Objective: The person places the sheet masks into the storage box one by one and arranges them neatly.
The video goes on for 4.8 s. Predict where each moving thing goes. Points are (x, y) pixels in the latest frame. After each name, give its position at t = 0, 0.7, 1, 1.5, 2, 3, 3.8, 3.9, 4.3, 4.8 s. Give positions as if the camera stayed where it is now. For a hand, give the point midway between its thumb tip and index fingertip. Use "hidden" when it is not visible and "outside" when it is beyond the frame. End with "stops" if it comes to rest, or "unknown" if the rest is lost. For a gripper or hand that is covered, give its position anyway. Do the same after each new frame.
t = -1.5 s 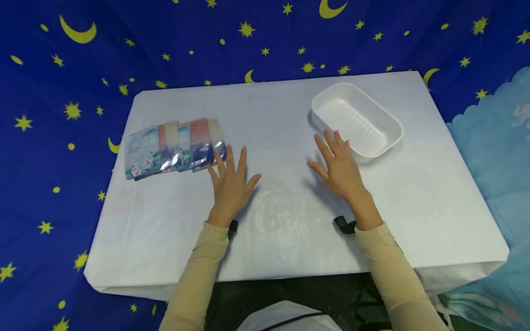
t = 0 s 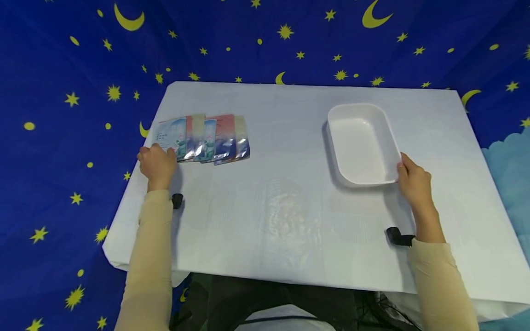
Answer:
white plastic storage box: (364, 145) (337, 164) stops
light blue floral sheet mask: (169, 139) (169, 139) (170, 139) (167, 140) (174, 139) hidden (326, 150) (330, 153) (340, 163) (341, 165)
left hand: (161, 149) (160, 152) (153, 151) (149, 153) (147, 150) unknown
right hand: (401, 155) (375, 177) stops

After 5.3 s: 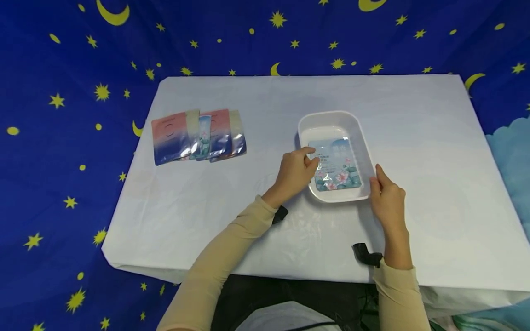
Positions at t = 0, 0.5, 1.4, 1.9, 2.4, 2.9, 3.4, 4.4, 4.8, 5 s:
pink and blue sheet mask: (171, 139) (171, 139) (171, 139) (172, 132) (171, 135) (173, 137) (176, 132) (233, 109) (283, 116) (307, 129)
left hand: (315, 153) (231, 132) (158, 148) (161, 150) (155, 152) (153, 156) (152, 142) (207, 122) (257, 129) (283, 138)

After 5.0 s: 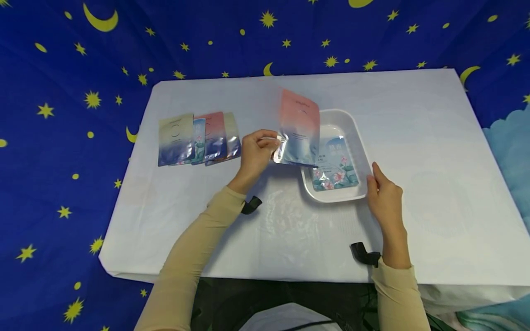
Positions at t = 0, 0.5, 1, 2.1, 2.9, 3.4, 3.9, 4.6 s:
pink and blue sheet mask: (298, 130) (322, 149) (327, 158) stops
beige and blue sheet mask: (176, 140) (176, 140) (176, 140) (176, 140) (176, 140) (170, 138) (170, 137) (189, 119)
left hand: (277, 139) (307, 153) (310, 157) (164, 138) (159, 154) (151, 157) (157, 156) (174, 143)

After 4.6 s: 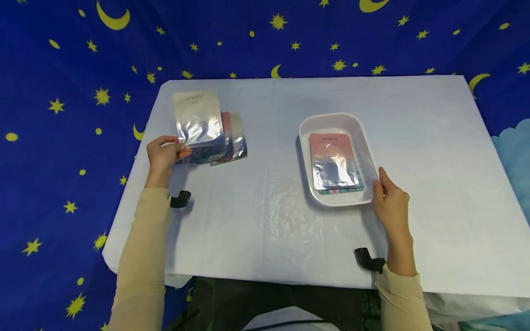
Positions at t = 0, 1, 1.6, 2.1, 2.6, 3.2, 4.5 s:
beige and blue sheet mask: (199, 119) (311, 134) (330, 151) (335, 161) stops
light blue floral sheet mask: (197, 155) (197, 155) (197, 155) (197, 155) (197, 155) (197, 155) (193, 140)
left hand: (181, 142) (282, 152) (313, 159) (308, 158) (271, 150) (175, 142) (168, 155)

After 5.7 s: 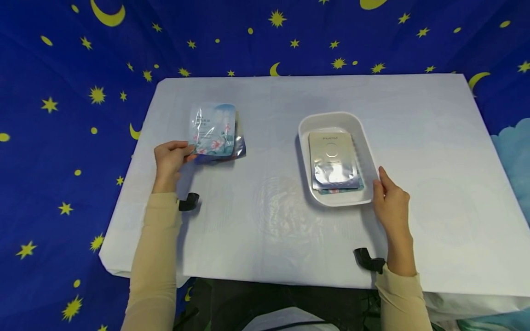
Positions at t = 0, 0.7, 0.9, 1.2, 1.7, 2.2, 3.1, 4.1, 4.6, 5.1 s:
light blue floral sheet mask: (212, 130) (271, 129) (289, 133) (311, 140) (332, 154) (335, 164) stops
pink and blue sheet mask: (214, 138) (214, 138) (214, 138) (214, 138) (214, 138) (214, 138) (214, 138) (213, 137) (215, 138) (218, 127)
left hand: (191, 146) (242, 143) (261, 144) (283, 150) (312, 159) (292, 155) (192, 148) stops

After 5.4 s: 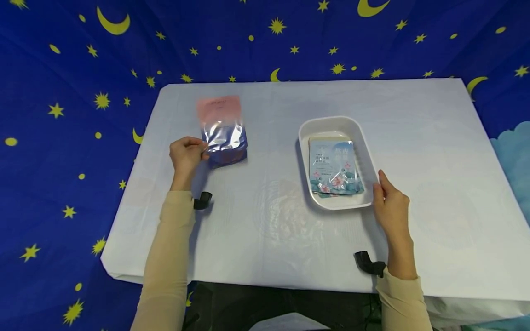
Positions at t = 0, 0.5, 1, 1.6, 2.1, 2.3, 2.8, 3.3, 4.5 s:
pink and blue sheet mask: (221, 124) (253, 117) (307, 133) (330, 149) (334, 158) stops
beige and blue sheet mask: (229, 157) (229, 157) (229, 157) (229, 157) (229, 157) (229, 157) (229, 157) (229, 157) (227, 139)
left hand: (203, 144) (232, 138) (283, 149) (309, 161) (310, 156) (298, 154) (226, 145) (210, 156) (211, 156)

